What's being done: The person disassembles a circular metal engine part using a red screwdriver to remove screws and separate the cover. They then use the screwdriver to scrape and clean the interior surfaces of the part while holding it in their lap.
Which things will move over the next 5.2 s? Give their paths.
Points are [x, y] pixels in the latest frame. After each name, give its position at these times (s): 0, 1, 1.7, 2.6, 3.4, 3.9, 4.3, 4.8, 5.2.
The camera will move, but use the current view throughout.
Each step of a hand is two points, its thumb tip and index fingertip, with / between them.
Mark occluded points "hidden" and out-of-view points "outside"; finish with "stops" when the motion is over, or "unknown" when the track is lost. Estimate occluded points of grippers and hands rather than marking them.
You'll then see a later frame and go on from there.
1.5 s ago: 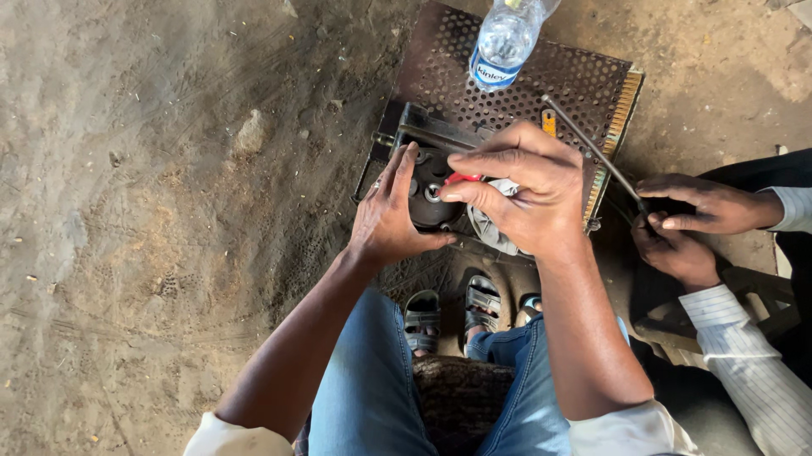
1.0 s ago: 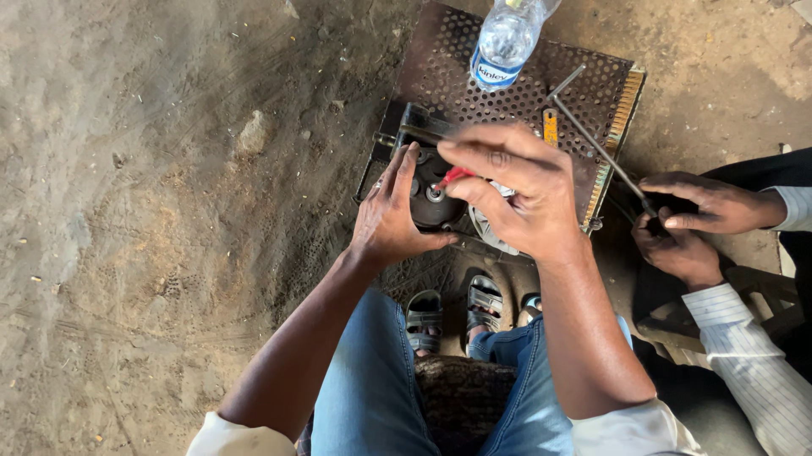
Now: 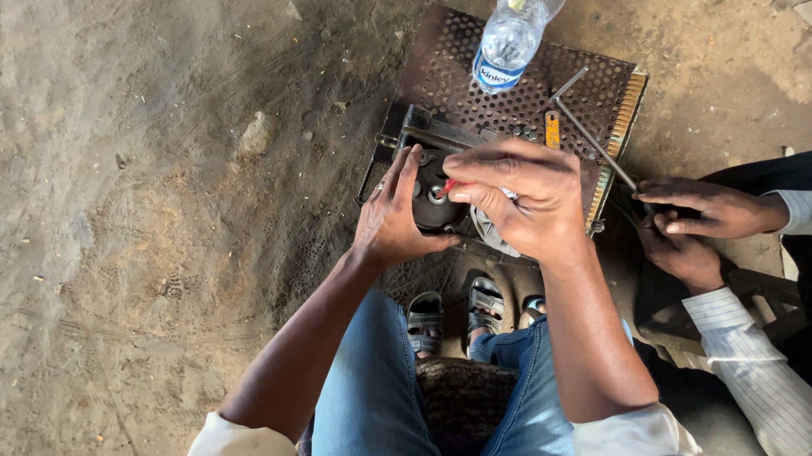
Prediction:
right hand: [453, 188]/[451, 168] [453, 194]/[449, 158] [437, 189]/[444, 152] [449, 193]/[450, 160] [457, 182]/[452, 160] [460, 175]/[458, 159] [445, 188]/[455, 163] [450, 194]/[454, 172] [460, 182]/[455, 163]

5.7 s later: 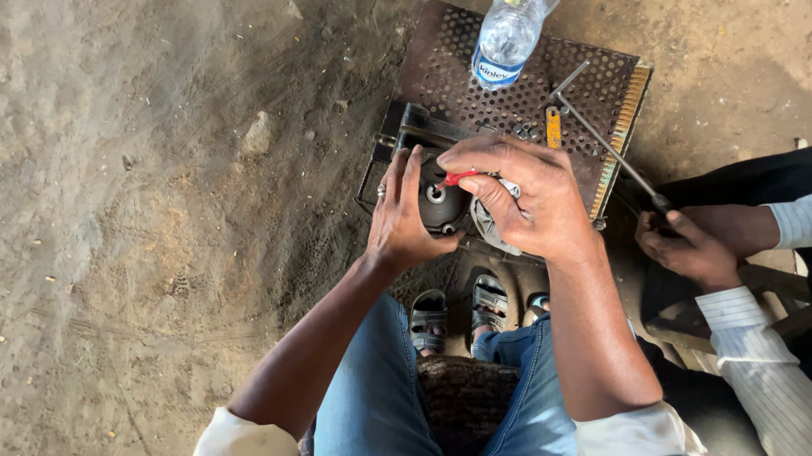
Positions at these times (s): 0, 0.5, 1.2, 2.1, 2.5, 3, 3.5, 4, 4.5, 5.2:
red screwdriver: [459, 177] [459, 178] [459, 184] [455, 180] [460, 182] [453, 178] [490, 170] [685, 63] [616, 97] [586, 383]
circular metal engine cover: [434, 194] [434, 193] [435, 193] [435, 193] [435, 193] [433, 191] [438, 189] [383, 163] [385, 175] [413, 221]
left hand: [458, 232]/[412, 146] [457, 236]/[413, 145] [460, 235]/[414, 145] [460, 234]/[411, 146] [460, 232]/[411, 146] [458, 229]/[409, 146] [465, 232]/[409, 142] [318, 172]/[397, 139] [313, 183]/[399, 146] [329, 218]/[440, 194]
right hand: [460, 179]/[454, 162] [465, 178]/[458, 162] [457, 198]/[449, 163] [455, 196]/[450, 168] [453, 193]/[450, 157] [446, 196]/[442, 159] [484, 173]/[490, 146] [695, 93]/[695, 92] [617, 122]/[618, 111] [587, 442]/[565, 333]

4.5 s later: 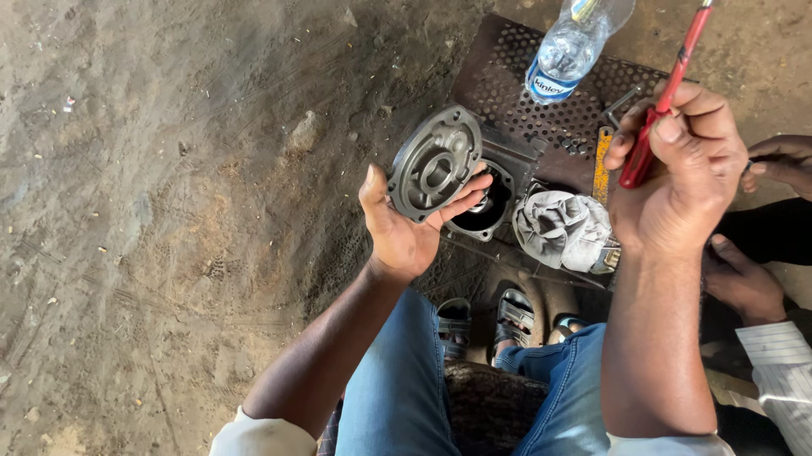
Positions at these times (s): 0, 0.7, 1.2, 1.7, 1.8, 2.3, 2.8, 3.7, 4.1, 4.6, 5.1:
red screwdriver: [666, 99] [626, 369] [607, 394] [587, 372] [583, 366] [580, 359] [597, 356] [605, 346] [592, 367] [537, 381] [522, 401]
circular metal engine cover: [435, 165] [462, 207] [491, 240] [497, 272] [501, 279] [506, 280] [502, 277] [489, 259] [478, 252] [493, 270] [475, 262]
left hand: [370, 166]/[449, 139] [386, 197]/[488, 183] [421, 218]/[504, 211] [428, 233]/[519, 240] [434, 238]/[524, 252] [444, 243]/[525, 258] [439, 241]/[519, 248] [451, 279]/[503, 217] [416, 240]/[487, 202] [443, 283]/[516, 224] [414, 278]/[493, 213]
right hand: [666, 121]/[667, 113] [626, 429]/[608, 318] [581, 383]/[584, 357] [557, 354]/[573, 327] [553, 349]/[568, 322] [552, 342]/[563, 315] [570, 344]/[578, 312] [578, 324]/[576, 305] [567, 346]/[568, 326] [521, 361]/[517, 350] [498, 386]/[499, 364]

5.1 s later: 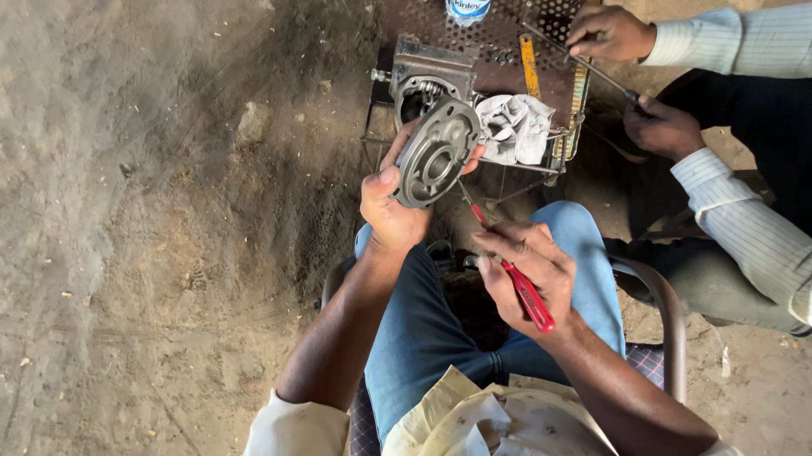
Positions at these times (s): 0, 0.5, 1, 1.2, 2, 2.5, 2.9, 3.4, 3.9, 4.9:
red screwdriver: [505, 262] [495, 265] [503, 236] [501, 231] [530, 220] [466, 207] [478, 213] [562, 233] [508, 249] [500, 227]
left hand: [390, 172]/[444, 116] [395, 171]/[447, 117] [401, 170]/[449, 116] [401, 170]/[450, 117] [379, 161]/[426, 104] [383, 160]/[427, 107] [380, 159]/[435, 113] [373, 154]/[446, 114] [396, 168]/[458, 122] [372, 165]/[442, 138]
right hand: [483, 260]/[478, 236] [477, 257]/[469, 242] [506, 235]/[488, 220] [507, 230]/[489, 218] [512, 209]/[507, 200] [454, 210]/[461, 186] [469, 207]/[470, 196] [540, 235]/[535, 222] [481, 238]/[486, 223] [494, 224]/[487, 213]

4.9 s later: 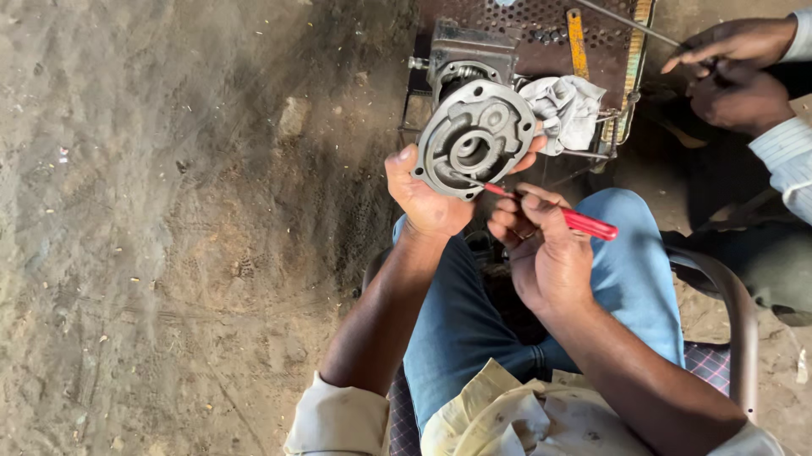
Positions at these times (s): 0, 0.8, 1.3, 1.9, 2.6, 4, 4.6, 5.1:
red screwdriver: [539, 206] [603, 148] [569, 160] [597, 143] [596, 148] [569, 181] [619, 192] [635, 192]
circular metal engine cover: [475, 142] [485, 141] [488, 145] [487, 132] [489, 140] [492, 139] [484, 132] [485, 137]
left hand: [406, 143]/[478, 114] [420, 139]/[481, 112] [428, 135]/[490, 117] [425, 125]/[483, 101] [430, 128]/[485, 110] [437, 135]/[487, 98] [424, 130]/[481, 100] [430, 137]/[494, 90]
right hand: [533, 203]/[525, 192] [574, 135]/[579, 135] [541, 161]/[543, 154] [565, 132]/[574, 121] [567, 137]/[572, 128] [538, 168]/[541, 160] [589, 179]/[595, 169] [598, 176]/[609, 166]

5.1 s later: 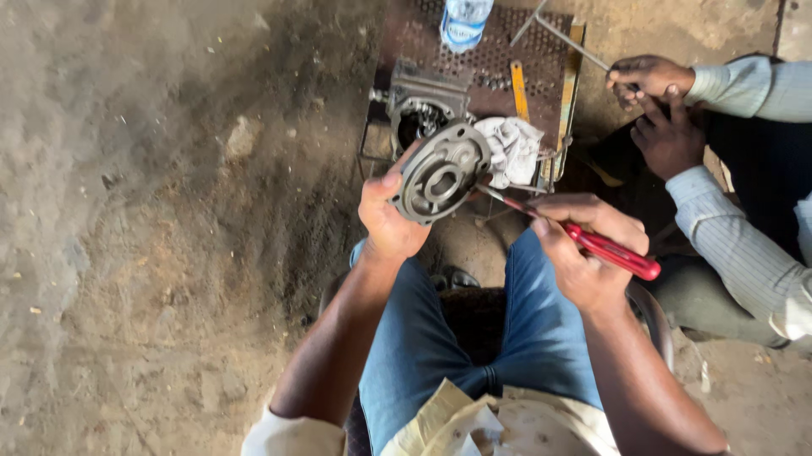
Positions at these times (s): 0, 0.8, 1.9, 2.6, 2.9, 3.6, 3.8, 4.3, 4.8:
red screwdriver: [568, 229] [561, 209] [551, 225] [564, 203] [543, 203] [479, 221] [470, 224] [471, 231] [529, 229]
circular metal engine cover: [441, 174] [443, 177] [447, 175] [450, 183] [449, 181] [441, 173] [442, 173] [439, 172] [426, 163]
left hand: [390, 170]/[450, 132] [393, 174]/[456, 135] [400, 173]/[452, 138] [406, 184]/[464, 143] [401, 181]/[464, 139] [394, 176]/[446, 135] [393, 178]/[446, 136] [388, 173]/[441, 135] [372, 169]/[429, 135]
right hand: [538, 214]/[547, 206] [546, 201]/[546, 200] [530, 210]/[536, 201] [548, 196]/[551, 199] [540, 196]/[541, 196] [469, 210]/[473, 198] [460, 216]/[465, 203] [461, 228]/[466, 215] [511, 228]/[513, 216]

